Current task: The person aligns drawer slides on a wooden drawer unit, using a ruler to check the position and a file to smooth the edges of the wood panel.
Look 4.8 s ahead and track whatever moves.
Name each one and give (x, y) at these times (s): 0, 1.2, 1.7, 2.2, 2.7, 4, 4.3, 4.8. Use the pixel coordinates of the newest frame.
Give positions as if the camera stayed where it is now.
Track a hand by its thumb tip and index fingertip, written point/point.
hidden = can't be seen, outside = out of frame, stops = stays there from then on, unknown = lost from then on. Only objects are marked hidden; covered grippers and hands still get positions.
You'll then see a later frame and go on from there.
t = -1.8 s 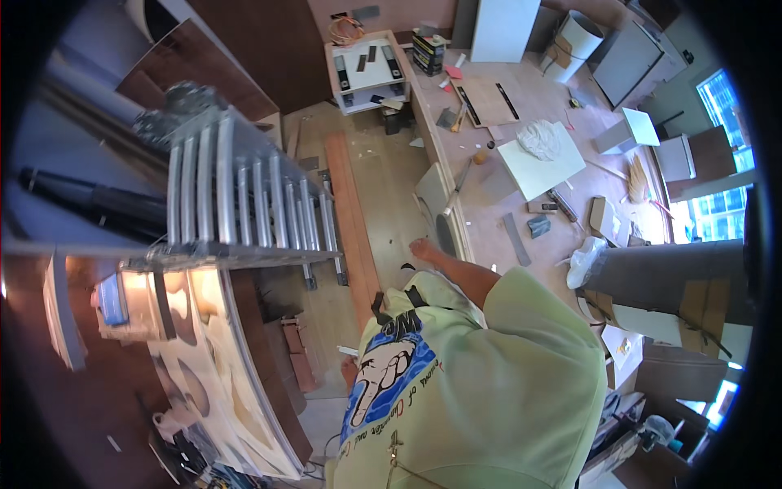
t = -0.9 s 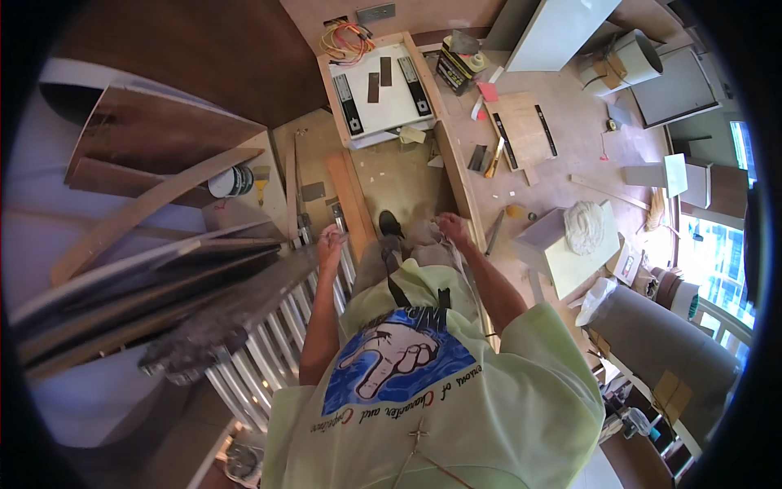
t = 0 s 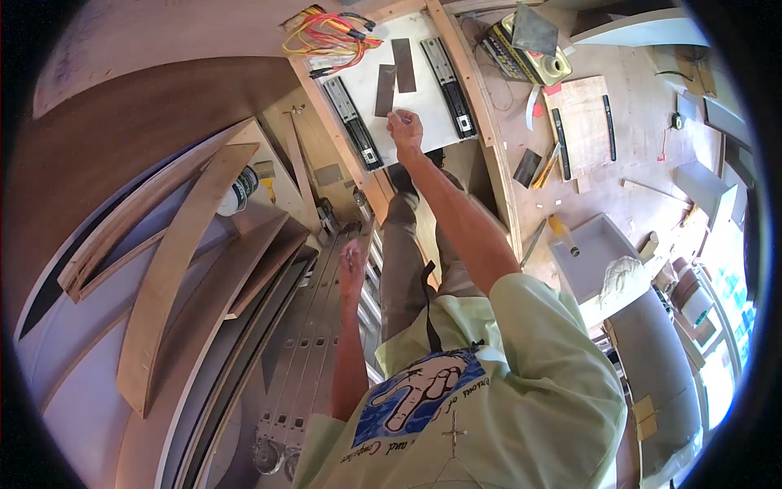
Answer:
brown laminate strip with white face: (385, 90) (380, 87) (362, 112) (353, 136) (360, 165) (356, 157) stops
brown laminate strip with white face: (403, 65) (403, 65) (383, 82) stops
left hand: (347, 251)/(351, 245) (384, 114)/(369, 93) (360, 132)/(344, 111) (357, 171)/(346, 152) (374, 197)/(367, 185) (346, 157)/(343, 161) stops
right hand: (387, 113)/(397, 111) (407, 112)/(410, 106) (404, 108)/(409, 92) (406, 125)/(410, 115) (372, 187)/(372, 181) (363, 182)/(368, 172) (365, 184)/(371, 178) (365, 186)/(371, 181)

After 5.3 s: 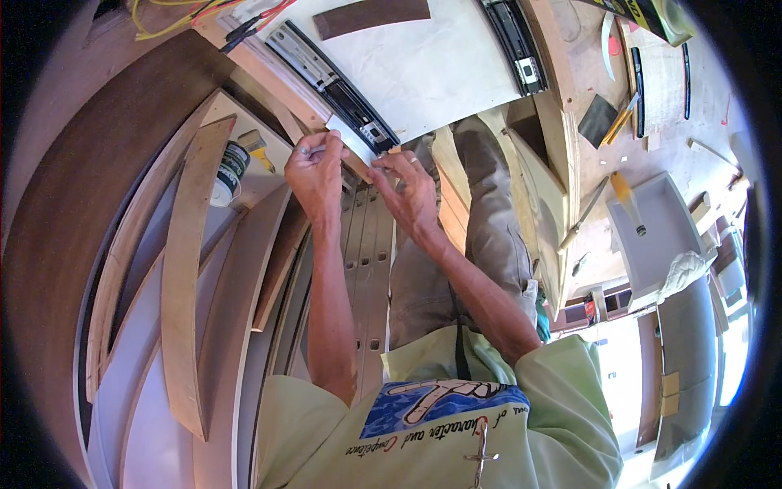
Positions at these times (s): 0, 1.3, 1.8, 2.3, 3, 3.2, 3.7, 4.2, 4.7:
left hand: (334, 132)/(333, 136) (338, 128)/(334, 135) (336, 129)/(330, 139) (334, 125)/(325, 134) (332, 120)/(287, 111) (332, 120)/(287, 109) (350, 142)/(297, 123) stops

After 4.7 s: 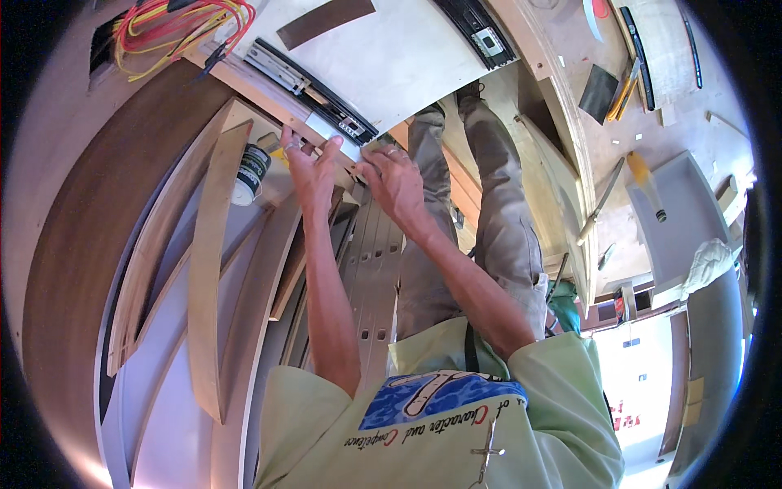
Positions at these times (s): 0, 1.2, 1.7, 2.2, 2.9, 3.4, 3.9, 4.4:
brown laminate strip with white face: (332, 134) (340, 132) (336, 127) (327, 123) (323, 118) (325, 127) (326, 134) (328, 140)
left hand: (339, 138)/(290, 119) (355, 143)/(315, 123) (353, 138)/(310, 128) (329, 149)/(323, 128) (337, 148)/(326, 126) (321, 145)/(322, 124) (309, 143)/(318, 124) (318, 133)/(308, 131)
right hand: (361, 165)/(365, 154) (369, 147)/(359, 158) (374, 146)/(366, 153) (335, 153)/(337, 125) (325, 149)/(322, 122) (316, 142)/(325, 129) (315, 141)/(319, 134) (461, 157)/(453, 140)

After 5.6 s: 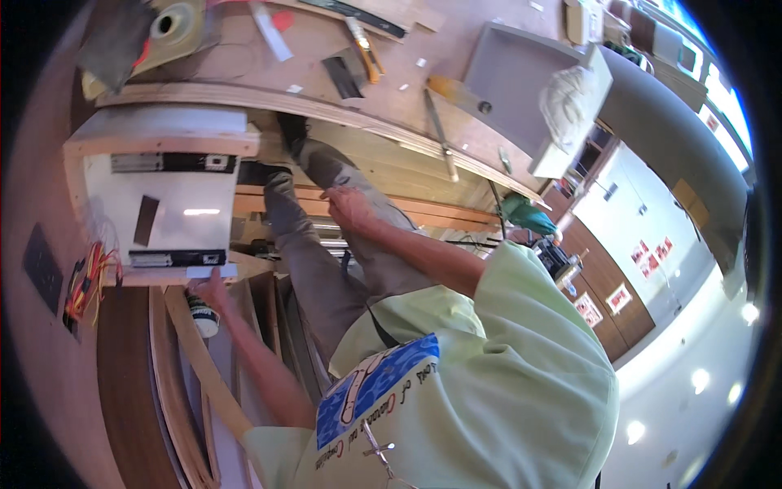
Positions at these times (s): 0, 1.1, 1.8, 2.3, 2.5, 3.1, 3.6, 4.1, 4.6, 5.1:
brown laminate strip with white face: (211, 271) (224, 258) (223, 254) (225, 254) (228, 253) hidden hidden hidden hidden hidden
brown laminate strip with white face: (145, 220) (145, 220) (145, 220) (145, 220) (145, 220) (145, 220) (152, 216) (158, 211) (230, 174) (226, 137)
left hand: (222, 269)/(207, 272) (202, 256)/(199, 267) (201, 254)/(195, 262) (201, 251)/(195, 258) (202, 250)/(196, 256) (206, 240)/(197, 248) (204, 245)/(196, 251) (200, 253)/(194, 254) (218, 212)/(205, 206) (229, 144)/(222, 136)
right hand: (336, 200)/(330, 195) (333, 201)/(327, 195) (270, 235)/(268, 232) (240, 245)/(237, 253) (241, 240)/(237, 247) (231, 222)/(230, 218) (163, 215)/(145, 216) (169, 206)/(155, 210) (236, 174)/(239, 166) (244, 146)/(248, 136)

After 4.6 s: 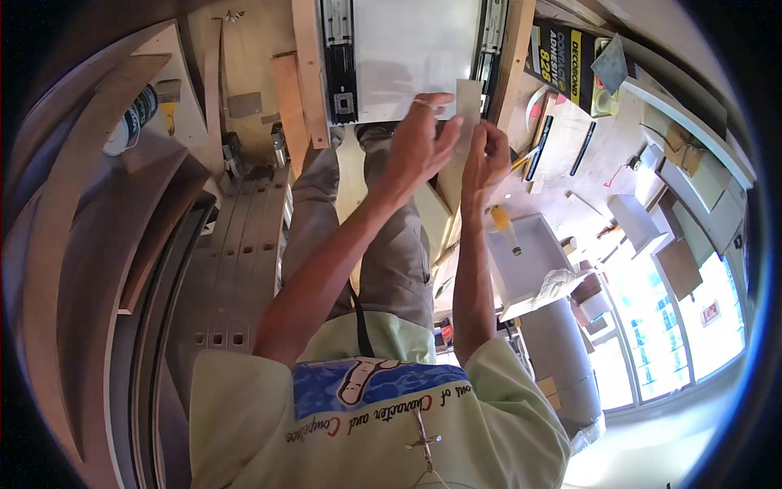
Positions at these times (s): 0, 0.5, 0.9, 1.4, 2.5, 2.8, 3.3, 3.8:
brown laminate strip with white face: (467, 116) (496, 108) (504, 102) (503, 95) (503, 95) (502, 94) (500, 105) (501, 106)
left hand: (455, 118)/(444, 96) (499, 117)/(489, 102) (500, 117)/(496, 105) (500, 111)/(494, 102) (502, 111)/(495, 101) (503, 111)/(496, 102) (482, 118)/(479, 109) (482, 142)/(479, 135)
right hand: (480, 127)/(479, 126) (497, 129)/(500, 129) (502, 119)/(508, 122) (501, 113)/(506, 116) stops

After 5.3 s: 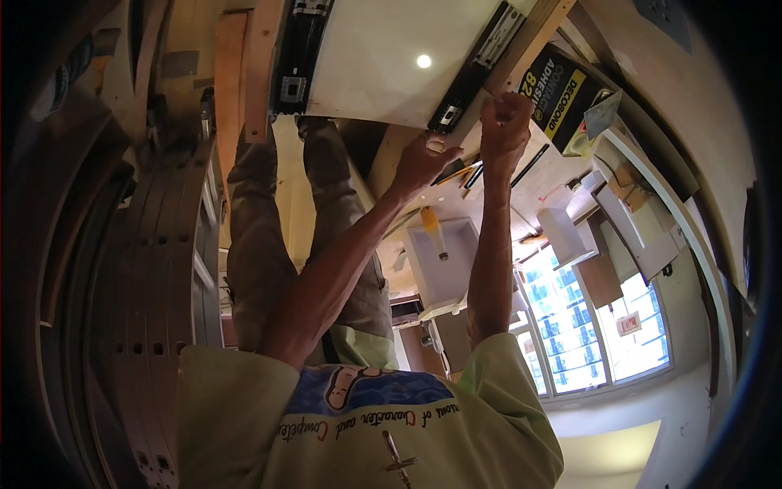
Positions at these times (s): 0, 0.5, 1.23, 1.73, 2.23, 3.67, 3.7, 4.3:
brown laminate strip with white face: (472, 119) (463, 127) (464, 136) (459, 103) hidden hidden hidden hidden
left hand: (460, 150)/(446, 142) (462, 153)/(444, 142) (458, 168)/(456, 131) (442, 125)/(456, 99) (452, 114)/(462, 91) (469, 101)/(476, 80) (471, 100)/(477, 81) (480, 80)/(488, 64)
right hand: (488, 100)/(504, 96) (485, 96)/(502, 100) (484, 89)/(501, 93) (497, 95)/(485, 76) (489, 86)/(475, 73) (453, 115)/(471, 114) stops

